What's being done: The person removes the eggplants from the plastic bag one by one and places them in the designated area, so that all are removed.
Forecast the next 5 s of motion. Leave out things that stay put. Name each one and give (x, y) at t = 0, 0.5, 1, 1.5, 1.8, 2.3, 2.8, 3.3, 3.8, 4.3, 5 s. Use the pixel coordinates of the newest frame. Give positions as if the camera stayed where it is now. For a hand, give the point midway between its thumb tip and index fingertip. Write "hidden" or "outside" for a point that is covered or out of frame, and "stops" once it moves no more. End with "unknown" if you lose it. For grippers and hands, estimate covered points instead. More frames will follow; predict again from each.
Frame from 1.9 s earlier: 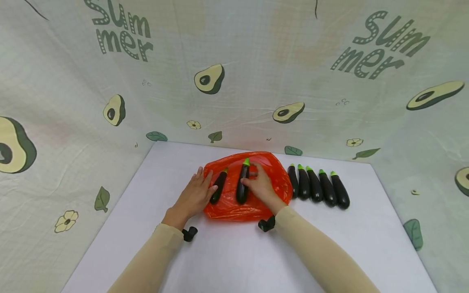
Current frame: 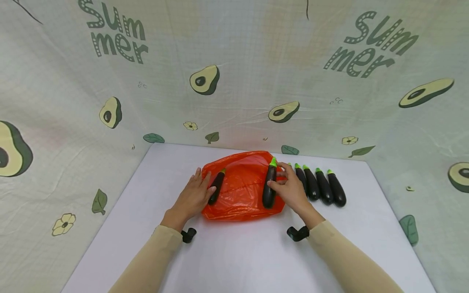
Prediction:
dark purple eggplant with green stem: (270, 183) (284, 188) (298, 196) (301, 210) (300, 213) (299, 215) stops
right hand: (276, 174) (289, 177) (304, 185) (306, 200) (304, 203) (304, 205) (302, 208) (303, 208) (303, 208) (304, 206) (304, 197)

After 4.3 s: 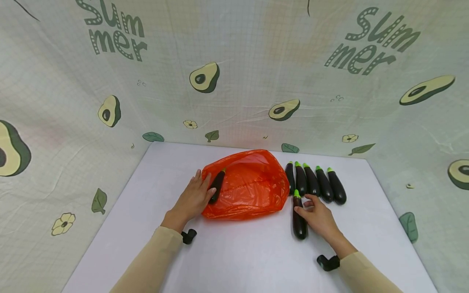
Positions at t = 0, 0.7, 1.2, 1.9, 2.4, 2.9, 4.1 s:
dark purple eggplant with green stem: (218, 186) (218, 186) (218, 186) (218, 186) (218, 186) (215, 187) (232, 187)
right hand: (304, 204) (305, 195) (285, 179) (238, 172) (223, 170) (218, 171) (231, 178)

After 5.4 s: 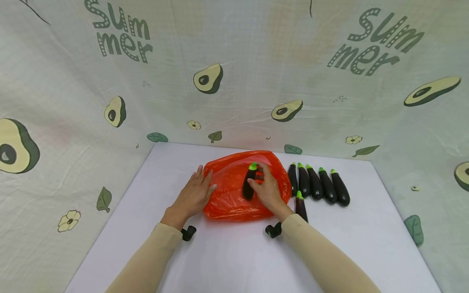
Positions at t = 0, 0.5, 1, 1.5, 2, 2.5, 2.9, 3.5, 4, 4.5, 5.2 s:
dark purple eggplant with green stem: (250, 181) (251, 181) (256, 180) (269, 182) (286, 182) (303, 187) (314, 194) (319, 213) (317, 217) stops
right hand: (253, 172) (255, 172) (260, 171) (274, 172) (292, 172) (310, 177) (320, 183) (323, 202) (321, 206) stops

